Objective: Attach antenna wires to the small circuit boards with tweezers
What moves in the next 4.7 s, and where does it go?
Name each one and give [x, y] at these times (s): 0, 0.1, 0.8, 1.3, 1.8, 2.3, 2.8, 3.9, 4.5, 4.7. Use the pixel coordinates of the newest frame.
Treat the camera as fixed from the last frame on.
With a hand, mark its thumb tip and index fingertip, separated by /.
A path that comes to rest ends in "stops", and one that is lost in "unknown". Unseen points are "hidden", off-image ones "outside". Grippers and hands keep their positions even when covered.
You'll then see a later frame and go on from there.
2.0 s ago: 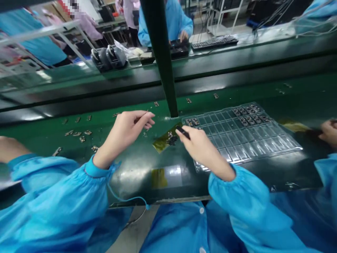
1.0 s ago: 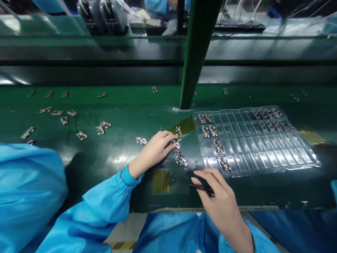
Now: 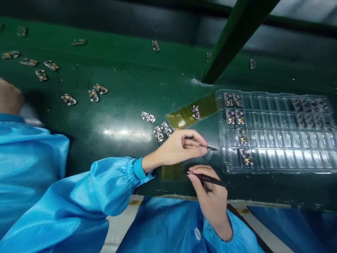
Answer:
black tweezers: [207, 179] [207, 178] [207, 175] [209, 173] [209, 172] [217, 173] [233, 169] [247, 169] [226, 176] [227, 176]
small circuit board with antenna wire: [211, 148] [210, 151] [206, 149] [182, 168] [177, 204] [177, 205] [179, 200] [208, 164] [180, 150] [196, 141]
left hand: [208, 152]/[205, 148] [209, 152]/[202, 150] [207, 150]/[206, 148] [181, 167]/[180, 157] [176, 201]/[189, 179] [175, 203]/[188, 177] [178, 194]/[186, 182] [210, 170]/[210, 159] [174, 153]/[175, 145] [190, 166]/[196, 147]
right hand: [191, 174]/[191, 174] [191, 174]/[191, 173] [192, 172]/[191, 173] [194, 170]/[191, 171] [192, 171]/[191, 171] [200, 170]/[199, 172] [220, 165]/[218, 165] [229, 166]/[229, 167] [209, 173]/[209, 175] [210, 173]/[211, 175]

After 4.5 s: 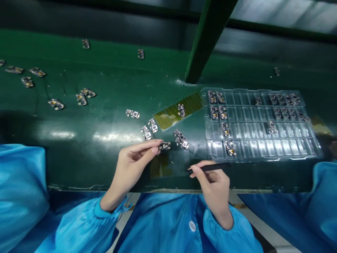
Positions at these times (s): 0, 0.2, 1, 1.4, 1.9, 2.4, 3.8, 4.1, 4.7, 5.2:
black tweezers: [209, 167] [210, 168] [215, 170] [224, 162] [215, 148] [211, 149] hidden [187, 175] [278, 121] [259, 105]
small circuit board with antenna wire: [164, 146] [180, 137] [185, 144] [181, 155] [182, 156] [183, 156] [173, 159] [171, 165] [153, 66] [140, 54]
left hand: [159, 149]/[160, 142] [176, 161]/[179, 143] [180, 167]/[187, 149] [179, 160]/[179, 154] [180, 160]/[180, 152] [180, 159]/[179, 154] [172, 158]/[174, 154] [175, 168]/[179, 167] [161, 60]/[157, 55] [161, 66]/[155, 58]
right hand: [194, 166]/[194, 168] [195, 166]/[196, 168] [202, 168]/[202, 169] [210, 157]/[214, 159] [198, 146]/[200, 148] [195, 147]/[198, 148] unknown

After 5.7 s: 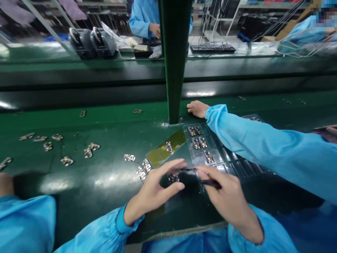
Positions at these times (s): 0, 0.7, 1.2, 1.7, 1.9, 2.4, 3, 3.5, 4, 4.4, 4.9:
black tweezers: [209, 182] [213, 192] [195, 200] [193, 197] [194, 195] [216, 189] [209, 178] [207, 179] [206, 180] [206, 181] [202, 204]
small circuit board with antenna wire: [187, 171] [169, 170] [183, 231] [180, 225] [180, 217] [179, 198] [184, 184] [182, 184] [181, 183] stops
left hand: [181, 181]/[183, 162] [170, 171]/[172, 170] [178, 240]/[187, 236] [179, 231]/[185, 229] [179, 231]/[185, 229] [177, 200]/[180, 193] [186, 192]/[189, 179] [184, 191]/[187, 178] [184, 194]/[187, 179] [183, 192]/[187, 178] [180, 182]/[181, 170]
right hand: [205, 171]/[196, 166] [200, 191]/[192, 197] [184, 202]/[183, 199] [182, 200]/[182, 197] [182, 198]/[182, 197] [204, 188]/[207, 187] [195, 180]/[198, 178] [192, 180]/[195, 179] [191, 180]/[193, 180] [190, 180]/[193, 181] [186, 197]/[188, 194]

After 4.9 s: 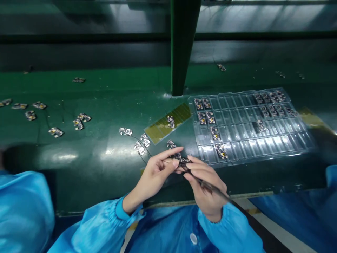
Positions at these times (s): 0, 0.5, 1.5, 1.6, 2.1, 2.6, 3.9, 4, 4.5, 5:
black tweezers: [206, 185] [227, 184] [276, 126] [267, 126] [225, 162] [227, 170] [182, 178] [181, 178] [185, 175] [185, 175]
small circuit board with antenna wire: [182, 162] [152, 122] [113, 71] stops
small circuit board with antenna wire: [260, 126] [260, 126] [258, 128] [254, 128] [205, 150] [185, 145] [170, 165] [168, 167] [169, 166] [168, 227]
left hand: [181, 161]/[183, 148] [153, 120]/[144, 108] [182, 125]/[182, 122] [192, 149]/[194, 146] [193, 159]/[195, 145] [186, 149]/[185, 144] [169, 165]/[168, 156] [166, 169]/[165, 160] [165, 167]/[164, 160] [163, 230]/[168, 188]
right hand: [187, 175]/[191, 174] [206, 173]/[214, 174] [267, 125]/[268, 125] [258, 125]/[261, 124] [222, 156]/[221, 141] [209, 170]/[195, 172] [168, 181]/[168, 180] [169, 181]/[168, 180] [168, 180]/[169, 178] [169, 178]/[169, 179]

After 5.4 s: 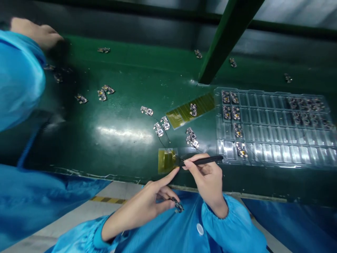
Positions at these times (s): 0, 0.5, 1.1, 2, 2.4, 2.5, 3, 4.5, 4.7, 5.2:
black tweezers: [203, 161] [224, 161] [222, 167] [227, 171] [236, 178] [236, 178] [231, 175] [237, 174] [235, 174] [242, 230]
small circuit board with antenna wire: [177, 204] [183, 195] [186, 198] [189, 197] [192, 184] [190, 181] [195, 173] [172, 181] [174, 179] [174, 177]
left hand: [176, 203]/[178, 167] [181, 192]/[183, 176] [183, 197]/[188, 181] [187, 197]/[191, 168] [192, 185]/[190, 175] [191, 180]/[189, 173] [197, 182]/[197, 167] [171, 184]/[171, 171] [172, 183]/[171, 172] [173, 180]/[172, 172]
right hand: [187, 161]/[189, 162] [208, 159]/[210, 159] [204, 164]/[205, 166] [209, 166]/[211, 168] [225, 173]/[228, 175] [225, 173]/[227, 175] [217, 172]/[219, 174] [229, 168]/[231, 170] [228, 168]/[229, 170] [210, 197]/[217, 198]

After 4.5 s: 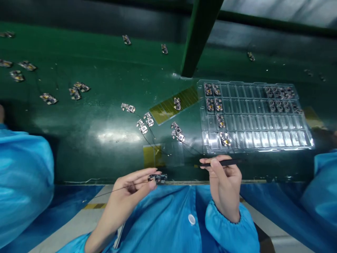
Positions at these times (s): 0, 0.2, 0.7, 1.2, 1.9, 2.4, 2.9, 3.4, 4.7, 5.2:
black tweezers: [219, 163] [217, 164] [222, 215] [212, 227] [195, 173] [196, 174] [197, 173] [205, 177] outside outside
small circuit board with antenna wire: [158, 178] [160, 176] [160, 174] [161, 172] [178, 170] [175, 171] [176, 173] [184, 178] hidden hidden
left hand: [157, 181]/[157, 168] [158, 180]/[158, 169] [159, 176]/[158, 169] [158, 174]/[161, 174] [174, 173]/[180, 172] [175, 178]/[177, 178] [174, 178]/[174, 182] [178, 179]/[182, 181] unknown
right hand: [211, 159]/[213, 160] [210, 159]/[212, 160] [194, 188]/[198, 189] [182, 196]/[185, 198] [188, 174]/[192, 171] [186, 175]/[191, 174] [187, 175]/[192, 174] [195, 177]/[200, 176] outside outside

